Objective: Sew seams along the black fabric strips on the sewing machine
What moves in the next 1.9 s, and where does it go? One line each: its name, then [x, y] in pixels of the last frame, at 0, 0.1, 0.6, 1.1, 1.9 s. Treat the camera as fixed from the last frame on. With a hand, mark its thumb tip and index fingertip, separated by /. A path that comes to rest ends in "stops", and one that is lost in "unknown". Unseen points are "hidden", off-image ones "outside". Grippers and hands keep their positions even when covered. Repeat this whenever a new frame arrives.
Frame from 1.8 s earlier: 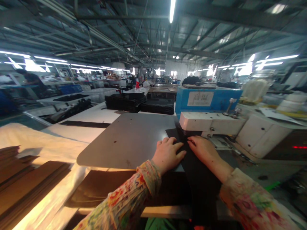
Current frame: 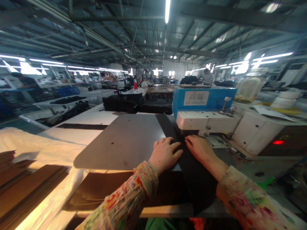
black fabric strip: [188, 158] [188, 157] [185, 150] [178, 137] [169, 127]
left hand: [183, 151]/[182, 144] [183, 151]/[182, 144] [183, 151]/[182, 144] [183, 151]/[182, 144] [178, 146]/[181, 141]

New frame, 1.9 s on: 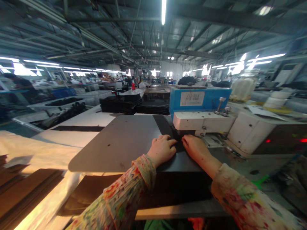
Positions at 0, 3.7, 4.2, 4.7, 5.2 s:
black fabric strip: hidden [153, 172] [177, 194] [188, 193] [189, 190]
left hand: [175, 147]/[178, 142] [132, 202]/[146, 191] [161, 188]/[166, 180] [172, 162]/[169, 151] [172, 157]/[169, 148]

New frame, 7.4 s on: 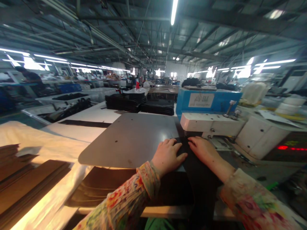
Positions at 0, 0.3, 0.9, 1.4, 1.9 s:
black fabric strip: [204, 188] [203, 185] [202, 182] [200, 178] [198, 172]

